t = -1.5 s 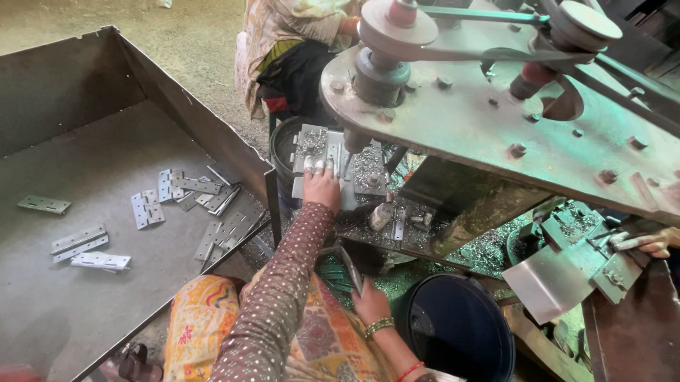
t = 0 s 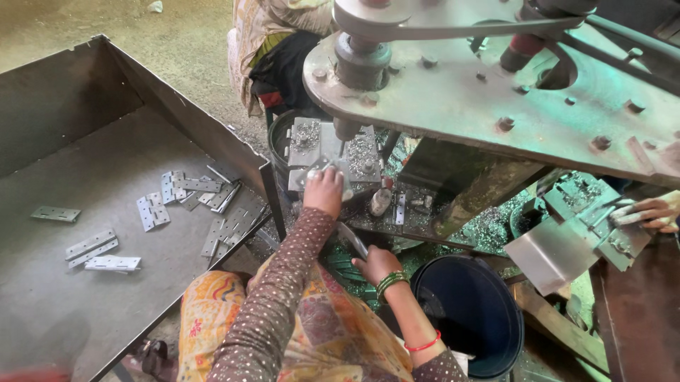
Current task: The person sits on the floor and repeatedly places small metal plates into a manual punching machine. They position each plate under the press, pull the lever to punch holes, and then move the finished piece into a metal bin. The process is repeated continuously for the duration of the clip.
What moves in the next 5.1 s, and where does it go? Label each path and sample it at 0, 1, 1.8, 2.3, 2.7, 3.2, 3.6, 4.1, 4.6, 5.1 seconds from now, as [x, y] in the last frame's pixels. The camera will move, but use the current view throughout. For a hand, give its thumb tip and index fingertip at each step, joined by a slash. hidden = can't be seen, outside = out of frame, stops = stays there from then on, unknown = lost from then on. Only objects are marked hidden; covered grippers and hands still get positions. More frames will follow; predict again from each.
bent metal press lever: [354, 241] [352, 241] [354, 264] [359, 260] [359, 245] [356, 246] [354, 251] [355, 249] stops
steel hinge: [322, 171] [332, 160] [334, 158] [336, 143] [329, 140] stops
steel hinge: [237, 226] [237, 226] [237, 226] [237, 226] [227, 229] [217, 232] [277, 167] [325, 180] [325, 184] [334, 179]
left hand: [337, 184]/[335, 170] [332, 183]/[327, 176] [331, 189]/[327, 179] [337, 180]/[335, 173] [232, 218]/[220, 216] [228, 231]/[227, 227] [286, 185]/[276, 168] [318, 191]/[313, 175] [312, 188]/[306, 185] [337, 203]/[332, 196]
right hand: [354, 263]/[370, 262] [355, 266]/[369, 264] [352, 283]/[362, 279] [356, 279]/[368, 276] [361, 268]/[377, 267] [355, 266]/[371, 266] [354, 272]/[370, 271] [354, 270]/[370, 268] [353, 268]/[370, 265] [355, 265]/[373, 262]

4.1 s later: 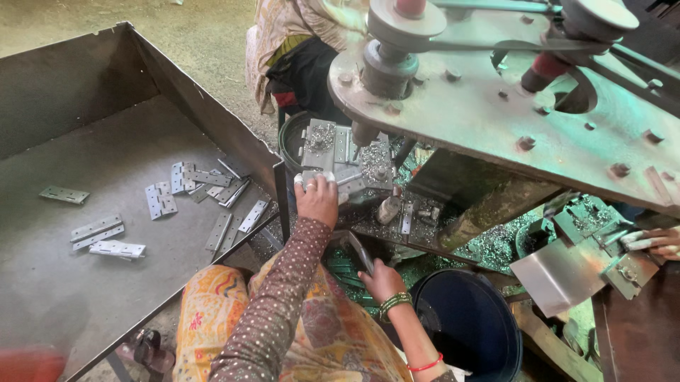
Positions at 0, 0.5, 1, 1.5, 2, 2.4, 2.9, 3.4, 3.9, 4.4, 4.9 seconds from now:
steel hinge: [340, 181] [339, 186] [348, 181] [347, 177] [347, 170] [346, 156] [349, 149] [352, 199] [343, 179] [349, 178] [347, 172]
left hand: [331, 192]/[327, 175] [324, 189]/[318, 185] [348, 205]/[343, 198] [346, 195]/[342, 185] [346, 188]/[341, 180] [342, 185]/[340, 180] [346, 174]/[344, 167] [349, 220]/[350, 210] [348, 195]/[353, 180] [346, 201]/[341, 186] [352, 188]/[340, 178]

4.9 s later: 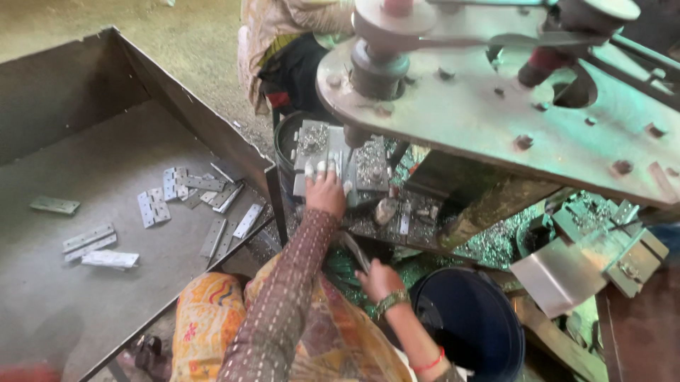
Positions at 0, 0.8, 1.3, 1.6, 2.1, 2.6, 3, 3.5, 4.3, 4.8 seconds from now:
bent metal press lever: [357, 251] [357, 267] [363, 261] [366, 251] [360, 247] [359, 253] [357, 255] [356, 257] stops
steel hinge: [341, 170] [342, 153] [343, 141] [336, 140] stops
steel hinge: [248, 221] [248, 221] [248, 221] [232, 205] [240, 221] [293, 176] [338, 193] [339, 175] [338, 175] [339, 169]
left hand: [347, 186]/[334, 176] [338, 188]/[335, 179] [348, 175]/[342, 172] [253, 207]/[243, 198] [249, 220]/[249, 213] [309, 201]/[309, 185] [339, 219]/[333, 204] [336, 196]/[332, 187] [335, 190]/[332, 182] [335, 197]/[333, 188]

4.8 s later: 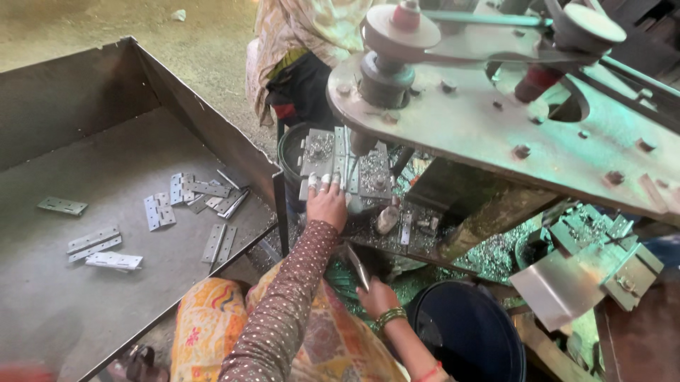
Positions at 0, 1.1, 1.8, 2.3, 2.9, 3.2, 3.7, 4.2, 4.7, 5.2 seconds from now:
bent metal press lever: [357, 266] [360, 254] [364, 251] [366, 252] [358, 259] [358, 261] [359, 264] [362, 263] [367, 253] [367, 254]
steel hinge: [346, 173] [346, 164] [343, 178] [353, 184] [347, 167] [347, 166] [347, 158] [344, 144] stops
steel hinge: [219, 244] [219, 244] [219, 244] [219, 244] [219, 244] [219, 244] [219, 244] [219, 244] [239, 225] [219, 225]
left hand: [341, 201]/[339, 192] [342, 203]/[340, 190] [349, 203]/[351, 186] [361, 204]/[346, 195] [349, 186]/[342, 181] [342, 190]/[339, 185] [344, 191]/[339, 186] [339, 188]/[336, 178] [224, 225]/[221, 219] [214, 220]/[209, 214]
right hand: [358, 287]/[371, 287] [361, 276]/[376, 277] [363, 272]/[379, 273] [364, 274]/[379, 274] [359, 282]/[372, 282] [361, 283]/[374, 281] [359, 285]/[373, 285] [359, 285]/[373, 282] [364, 274]/[379, 278] [363, 270]/[379, 277]

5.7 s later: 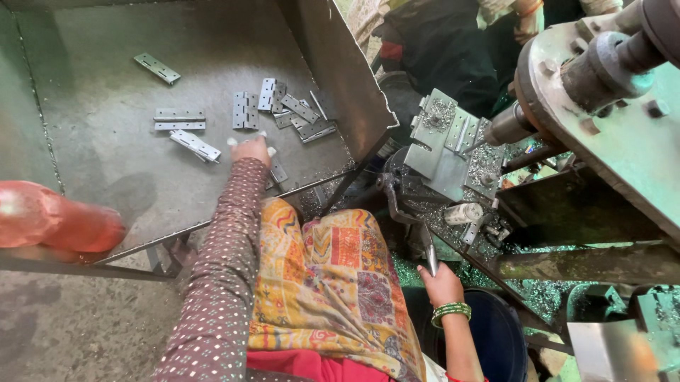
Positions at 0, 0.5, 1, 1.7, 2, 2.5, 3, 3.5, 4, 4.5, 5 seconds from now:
bent metal press lever: [428, 248] [423, 250] [418, 252] [410, 255] [407, 260] [407, 262] [409, 254] [405, 258] [422, 255] [426, 248] [426, 248]
steel hinge: [273, 169] [289, 170] [448, 173] [454, 166] [453, 162] [452, 155] [460, 145] [456, 139] [452, 202] [455, 171] [456, 178]
left hand: [268, 147]/[261, 143] [291, 168]/[292, 161] [432, 191]/[425, 172] [434, 184]/[432, 176] [439, 178]/[434, 173] [434, 176]/[431, 169] [436, 174]/[433, 167] [436, 169]/[432, 166] [437, 212]/[440, 199] [452, 182]/[454, 173] [443, 196]/[437, 182]
right hand: [419, 267]/[431, 279] [414, 268]/[428, 277] [408, 272]/[422, 280] [403, 273]/[412, 277] [403, 275]/[415, 277] [404, 276]/[415, 283] [403, 273]/[413, 275] [401, 274]/[410, 278] [414, 268]/[429, 273] stops

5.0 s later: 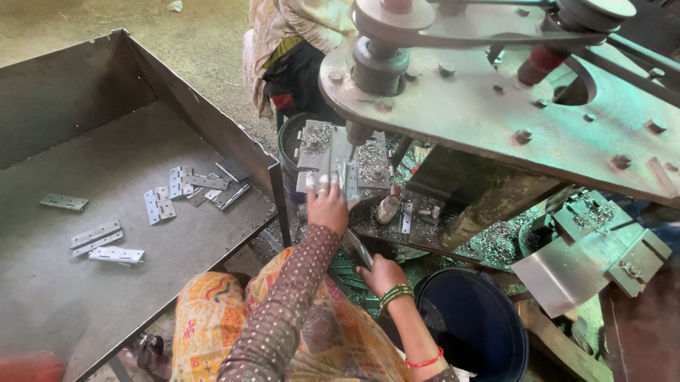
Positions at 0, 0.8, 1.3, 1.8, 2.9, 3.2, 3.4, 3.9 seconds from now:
bent metal press lever: [360, 248] [353, 263] [356, 268] [366, 265] [401, 257] [403, 255] [399, 255] [384, 239]
steel hinge: [345, 178] [340, 166] [343, 159] [342, 142] [327, 145] stops
open steel hinge: [159, 205] [159, 205] [159, 205] [159, 205] [159, 205] [156, 203] [163, 207] [158, 253]
open steel hinge: [182, 181] [182, 181] [182, 181] [182, 181] [139, 211] [148, 249] stops
folded steel hinge: [208, 181] [208, 181] [208, 181] [208, 181] [188, 212] [189, 237] stops
left hand: [345, 197]/[337, 188] [337, 186]/[335, 179] [336, 187]/[335, 178] [342, 183]/[341, 176] [217, 239]/[210, 221] [181, 216]/[158, 201] [180, 213]/[176, 202] [177, 253]/[171, 239]
right hand: [359, 270]/[374, 269] [351, 282]/[363, 280] [352, 287]/[364, 285] [360, 286]/[371, 282] [394, 279]/[409, 279] [399, 277]/[416, 281] [392, 274]/[407, 274] [380, 259]/[398, 265]

